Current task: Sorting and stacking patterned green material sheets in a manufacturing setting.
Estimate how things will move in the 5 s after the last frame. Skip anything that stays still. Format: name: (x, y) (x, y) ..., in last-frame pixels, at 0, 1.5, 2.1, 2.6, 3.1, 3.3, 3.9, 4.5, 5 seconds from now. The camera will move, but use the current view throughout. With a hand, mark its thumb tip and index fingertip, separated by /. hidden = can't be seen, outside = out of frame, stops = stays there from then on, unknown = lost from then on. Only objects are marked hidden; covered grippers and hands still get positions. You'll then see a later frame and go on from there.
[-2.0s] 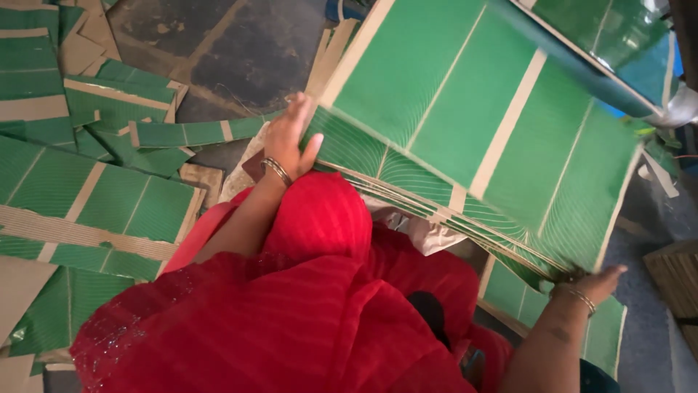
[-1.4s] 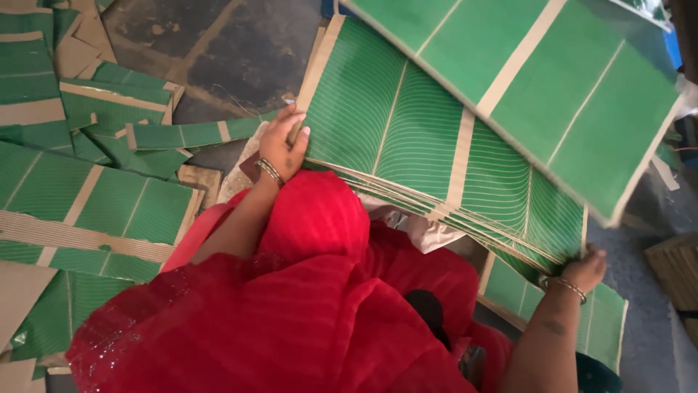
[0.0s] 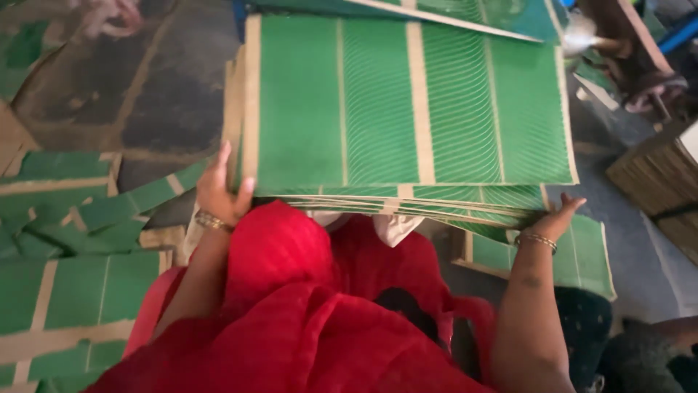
stack of green patterned sheets: (398, 131) (389, 138) (378, 128) (367, 130) (370, 153) (371, 136) (365, 149) (367, 131) (424, 197)
left hand: (252, 175)/(227, 144) (242, 174)/(212, 144) (235, 170)/(216, 144) (229, 168)/(210, 143) (234, 168)/(195, 138) (239, 172)/(205, 140) (171, 183)/(170, 145) (227, 161)/(221, 148) (247, 145)/(213, 122)
right hand: (581, 197)/(563, 188) (564, 193)/(550, 187) (562, 189)/(558, 183) (546, 187)/(544, 184) (557, 189)/(543, 185) (581, 192)/(571, 184) (559, 188)/(552, 187) (546, 181)/(541, 185) (391, 221)/(400, 192)

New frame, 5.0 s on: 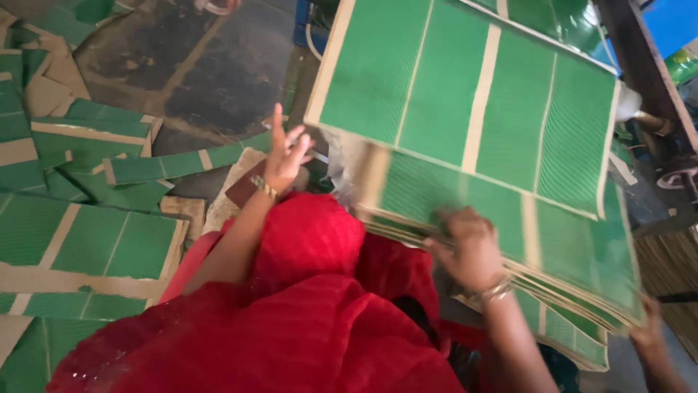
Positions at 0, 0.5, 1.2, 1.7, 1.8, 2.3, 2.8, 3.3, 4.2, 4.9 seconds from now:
stack of green patterned sheets: (502, 224) (630, 345) (630, 345) hidden hidden hidden hidden hidden hidden hidden
stack of green patterned sheets: (464, 104) (449, 173) (442, 162) (418, 156) (420, 160) (428, 188) (421, 160) (434, 157) (432, 155) (432, 191)
left hand: (305, 139)/(277, 110) (310, 160)/(313, 141) (304, 156)/(286, 139) (265, 137)/(271, 140) (270, 138)/(274, 140) (283, 140)/(281, 126) (277, 143)/(282, 132) (276, 139)/(282, 130) (300, 148)/(294, 133) (315, 89)/(283, 61)
right hand: (429, 242)/(443, 216) (455, 233)/(471, 212) (583, 267)/(569, 266) (555, 248)/(560, 249) (553, 249)/(559, 251) (576, 257)/(565, 253) (550, 249)/(557, 248) (562, 245)/(564, 240) (581, 255)/(576, 247) (626, 197)/(618, 196)

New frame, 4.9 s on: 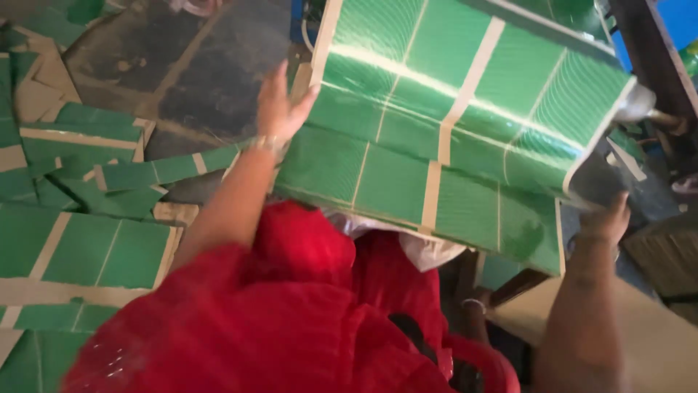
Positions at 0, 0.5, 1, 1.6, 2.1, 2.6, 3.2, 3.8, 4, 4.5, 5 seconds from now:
stack of green patterned sheets: (420, 191) (420, 191) (420, 191) (439, 175) (428, 207) (436, 168) (429, 161) (418, 166) (427, 182) (434, 170) (425, 195)
left hand: (315, 90)/(282, 62) (382, 57)/(384, 15) unknown
right hand: (622, 198)/(615, 197) (612, 167)/(596, 170) (667, 185)/(644, 167) (610, 243)/(597, 263) (501, 337)/(538, 292) (478, 260)/(501, 216) (591, 251)/(567, 252) (563, 255)/(560, 253) (566, 261)/(562, 254) (611, 276)/(587, 257) (594, 263)/(575, 253)

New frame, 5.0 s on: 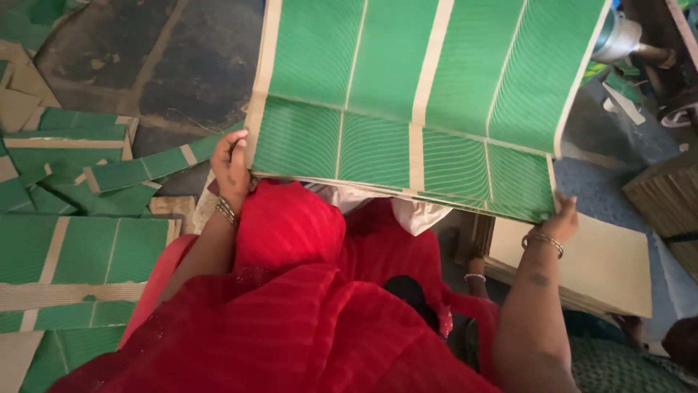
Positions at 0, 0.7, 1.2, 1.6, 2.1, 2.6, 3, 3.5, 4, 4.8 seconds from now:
stack of green patterned sheets: (401, 153) (404, 119) (415, 127) (406, 162) (397, 140) (404, 114) (405, 124) (401, 157) (399, 139) (394, 124)
left hand: (242, 143)/(244, 134) (216, 120)/(194, 102) outside outside (246, 100)/(222, 77) (253, 119)/(241, 108) (243, 136)/(235, 128) (244, 138)/(239, 121) (224, 137)/(236, 131) (241, 139)/(243, 123)
right hand: (582, 199)/(563, 192) (553, 202)/(556, 195) (553, 198)/(555, 189) (568, 192)/(565, 183) (593, 206)/(564, 191) (568, 195)/(555, 198) (589, 210)/(569, 209) (580, 205)/(562, 196) (560, 206)/(559, 203) (555, 209)/(556, 203)

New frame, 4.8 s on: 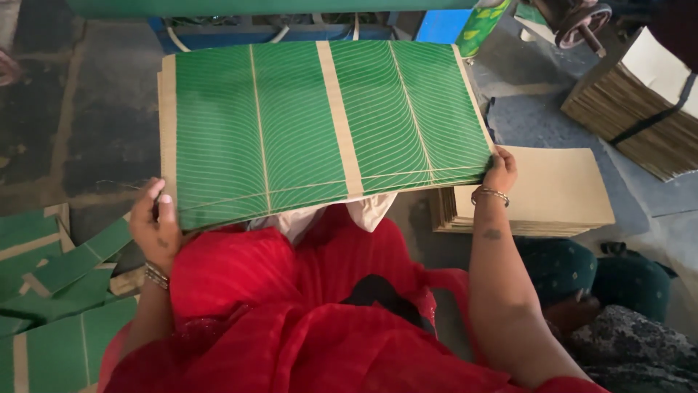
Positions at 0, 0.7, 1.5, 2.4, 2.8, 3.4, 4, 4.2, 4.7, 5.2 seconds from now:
stack of green patterned sheets: (325, 126) (330, 172) (328, 173) (325, 133) (328, 162) (324, 133) (324, 128) (321, 125) (334, 147) (317, 122)
left hand: (164, 199)/(161, 183) (146, 206)/(122, 186) (138, 209)/(124, 184) (138, 199)/(159, 190) (128, 208)/(131, 188) (108, 216)/(146, 188) (116, 201)/(129, 186) (136, 190)/(160, 177) (159, 187)/(150, 185) (129, 197)/(150, 176)
right hand: (495, 153)/(494, 147) (513, 151)/(500, 147) (501, 156)/(501, 146) (496, 158)/(494, 150) (513, 147)/(495, 146) (494, 150)/(494, 146) (516, 145)/(505, 139) (499, 149)/(499, 141) (510, 141)/(498, 142) (511, 142)/(498, 137)

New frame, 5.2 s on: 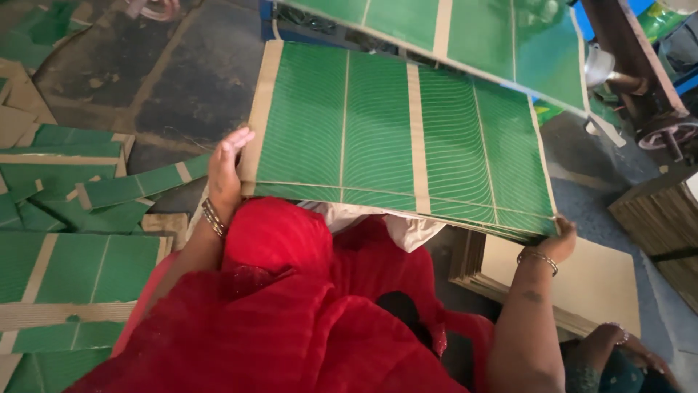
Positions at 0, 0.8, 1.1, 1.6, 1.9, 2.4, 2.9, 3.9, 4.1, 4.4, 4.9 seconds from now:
stack of green patterned sheets: (398, 136) (402, 139) (400, 140) (402, 156) (405, 173) (409, 156) (410, 188) (406, 155) (396, 132) (403, 146) (410, 130)
left hand: (223, 142)/(243, 130) (227, 142)/(250, 128) (204, 138)/(237, 126) (245, 145)/(249, 136) (235, 142)/(236, 124) (218, 96)/(204, 82) (270, 121)/(263, 89) (253, 152)/(257, 140) (232, 134)/(229, 131) (272, 155)/(252, 132) (251, 160)/(234, 126)
right hand: (573, 221)/(560, 212) (562, 221)/(560, 212) (560, 222)/(564, 213) (565, 219)/(559, 215) (584, 221)/(572, 212) (574, 225)/(571, 214) (620, 218)/(621, 210) (562, 214)/(557, 226) (582, 209)/(558, 207) (549, 208)/(554, 211) (583, 220)/(564, 213)

